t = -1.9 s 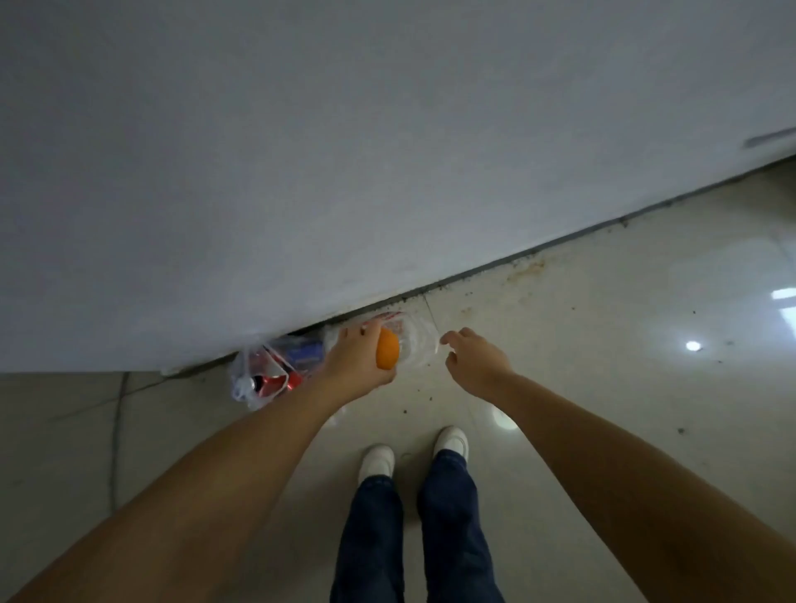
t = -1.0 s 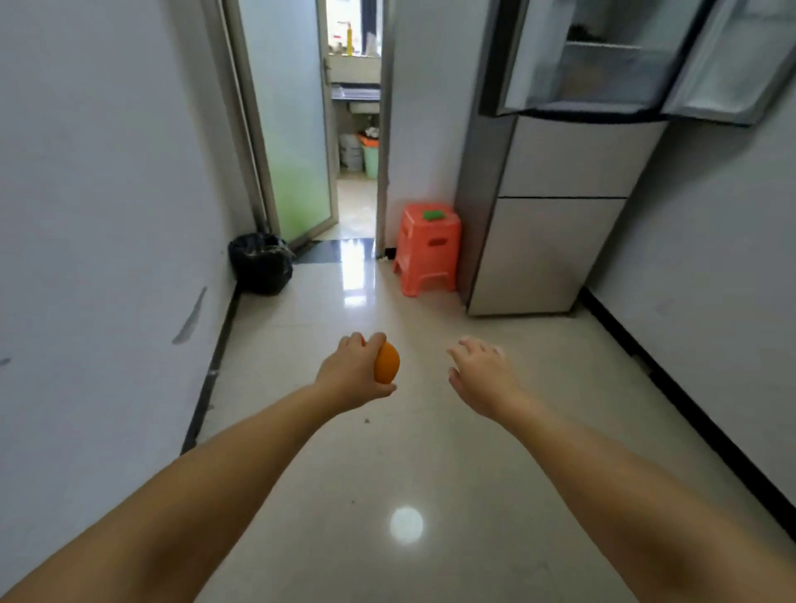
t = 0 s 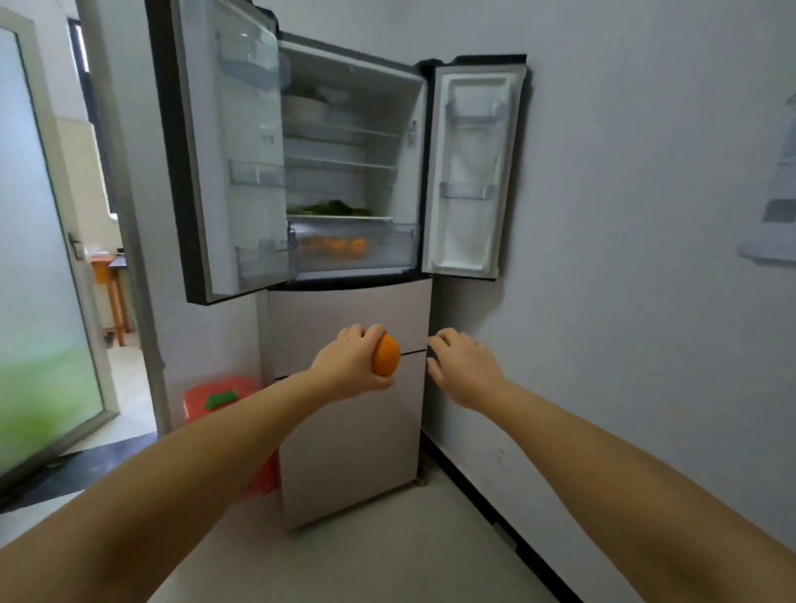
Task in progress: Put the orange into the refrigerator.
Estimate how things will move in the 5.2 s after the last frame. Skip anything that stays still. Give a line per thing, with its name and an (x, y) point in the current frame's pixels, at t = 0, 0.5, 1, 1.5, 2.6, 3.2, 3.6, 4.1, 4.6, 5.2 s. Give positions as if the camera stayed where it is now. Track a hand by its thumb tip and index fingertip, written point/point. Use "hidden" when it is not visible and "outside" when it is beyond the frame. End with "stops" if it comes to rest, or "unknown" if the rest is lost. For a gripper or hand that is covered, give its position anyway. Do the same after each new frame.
orange: (383, 354) (402, 252) (364, 197) (344, 206) (348, 215) (348, 215) (348, 215) (348, 215) hidden hidden
clear plastic fridge drawer: (352, 247) (352, 247) (352, 247) (352, 247) (352, 247) (359, 243) (348, 238) (342, 236) (345, 233) (365, 234)
left hand: (396, 378)/(387, 330) (402, 277)/(395, 250) (351, 214)/(342, 193) (332, 232)/(328, 220) (336, 221)/(327, 226) (341, 218)/(336, 231) (335, 211)/(330, 209) (326, 214)/(323, 219) (331, 236)/(325, 229) (325, 281)/(321, 284)
right hand: (428, 356)/(429, 342) (426, 267)/(426, 260) (374, 211)/(372, 205) (337, 208)/(332, 202) (330, 216)/(323, 208) (372, 218)/(376, 229) (359, 213)/(354, 207) (352, 215)/(348, 216) (357, 240)/(354, 231) (349, 274)/(346, 274)

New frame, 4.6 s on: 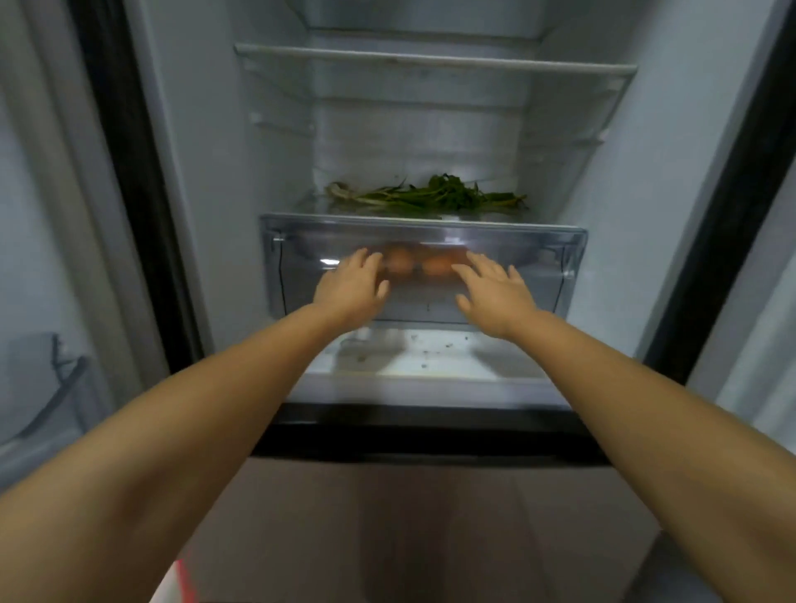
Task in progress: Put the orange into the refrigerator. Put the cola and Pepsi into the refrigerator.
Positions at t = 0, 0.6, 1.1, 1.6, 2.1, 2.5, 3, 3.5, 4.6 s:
clear plastic fridge drawer: (423, 271) (464, 302) (464, 302) hidden hidden hidden hidden hidden hidden
left hand: (383, 278)/(377, 254) (258, 491)/(257, 487) unknown
right hand: (458, 292)/(457, 262) (376, 446)/(378, 431) outside unknown

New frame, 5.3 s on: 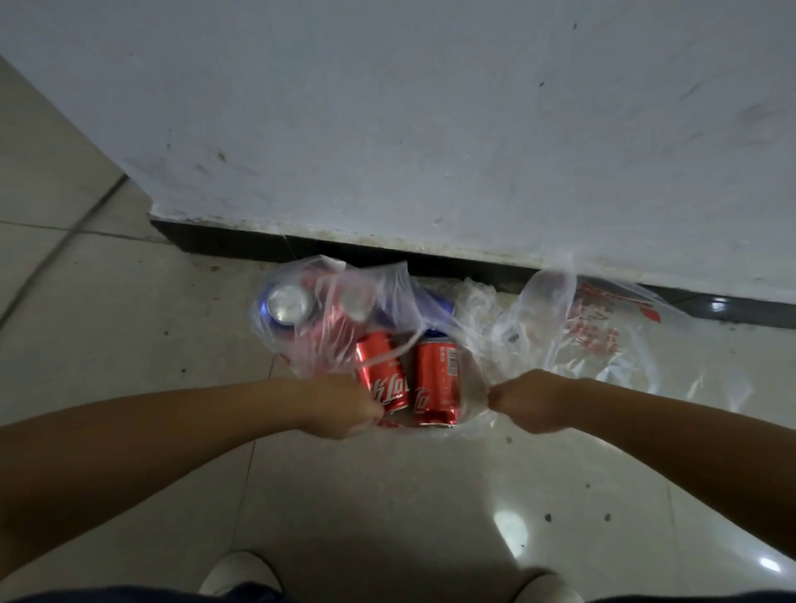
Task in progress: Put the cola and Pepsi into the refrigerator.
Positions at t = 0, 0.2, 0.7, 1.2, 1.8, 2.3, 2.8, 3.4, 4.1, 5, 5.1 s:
clear plastic shopping bag of cans: (371, 348) (368, 331) stops
red cola can: (382, 370) (382, 370) (388, 380) (406, 306) (453, 283) hidden hidden hidden hidden hidden hidden
red cola can: (437, 382) (437, 382) (442, 384) (467, 293) (590, 325) hidden hidden hidden hidden hidden hidden
left hand: (373, 415)/(369, 418) (394, 369)/(408, 364) (384, 380)/(412, 362) (431, 309)/(421, 273) (484, 306)/(427, 251) unknown
right hand: (505, 405)/(479, 402) (426, 376)/(402, 365) (463, 404)/(430, 374) (442, 302)/(458, 264) (561, 325)/(577, 285) unknown

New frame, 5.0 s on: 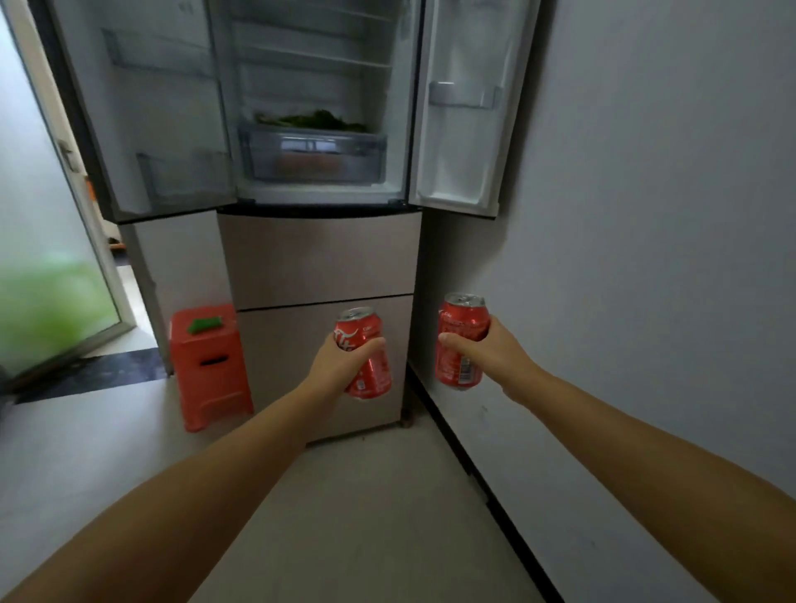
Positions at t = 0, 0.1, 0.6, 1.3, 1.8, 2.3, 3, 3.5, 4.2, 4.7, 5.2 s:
red cola can: (362, 353) (348, 334) (294, 224) (170, 127) (176, 175) (176, 174) (179, 171) (179, 171) hidden hidden hidden
red cola can: (461, 341) (436, 314) (353, 212) (224, 122) (203, 158) (208, 169) (213, 166) (213, 166) hidden hidden hidden
left hand: (385, 343)/(363, 331) (367, 321)/(351, 312) (310, 213)/(295, 210) (192, 122)/(164, 111) (196, 157)/(159, 145) (191, 157)/(160, 139) (179, 163)/(165, 157) (183, 333)/(172, 340) outside unknown
right hand: (438, 338)/(452, 315) (416, 308)/(430, 289) (337, 206)/(343, 196) (218, 122)/(217, 107) (197, 154)/(198, 139) (198, 156)/(189, 133) (233, 159)/(229, 161) (220, 308)/(209, 309) outside outside unknown

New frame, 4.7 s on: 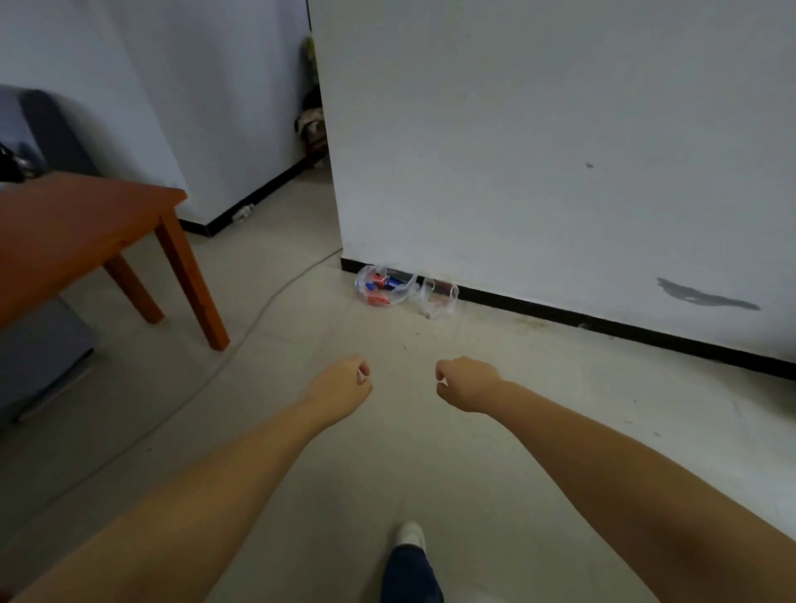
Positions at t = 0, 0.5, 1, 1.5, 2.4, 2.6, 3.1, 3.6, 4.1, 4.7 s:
red cola can: (377, 277) (377, 277) (377, 277) (377, 277) (377, 277) (377, 277) (381, 281) (377, 272) (373, 272) (371, 260)
red cola can: (378, 300) (378, 300) (378, 300) (378, 300) (378, 300) (378, 300) (386, 298) (386, 293) (382, 289) (385, 276)
left hand: (364, 378)/(365, 375) (340, 250)/(342, 252) (333, 191)/(334, 195) (357, 207)/(357, 210) (356, 274)/(355, 274) (362, 275)/(364, 276) (379, 288)/(388, 279) (378, 280)/(383, 274) (376, 278)/(379, 271) (374, 268)/(376, 261)
right hand: (440, 379)/(445, 375) (402, 248)/(406, 252) (370, 202)/(374, 205) (385, 211)/(388, 216) (390, 271)/(390, 265) (393, 271)/(393, 264) (383, 290)/(384, 292) (381, 291)/(385, 285) (372, 284)/(381, 283) (376, 269)/(387, 266)

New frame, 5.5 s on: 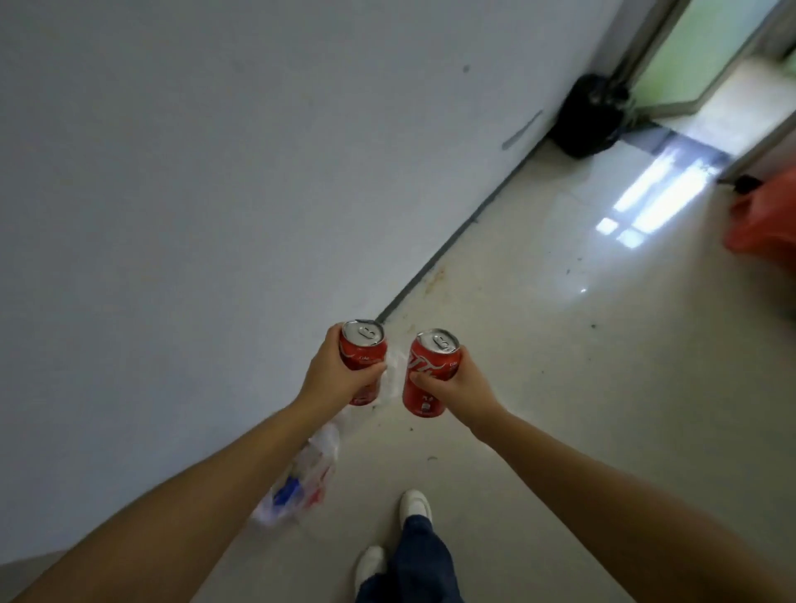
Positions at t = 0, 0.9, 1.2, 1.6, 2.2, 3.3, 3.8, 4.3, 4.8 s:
red cola can: (362, 362) outside outside outside outside hidden outside outside hidden
red cola can: (430, 373) hidden outside outside outside hidden outside outside hidden

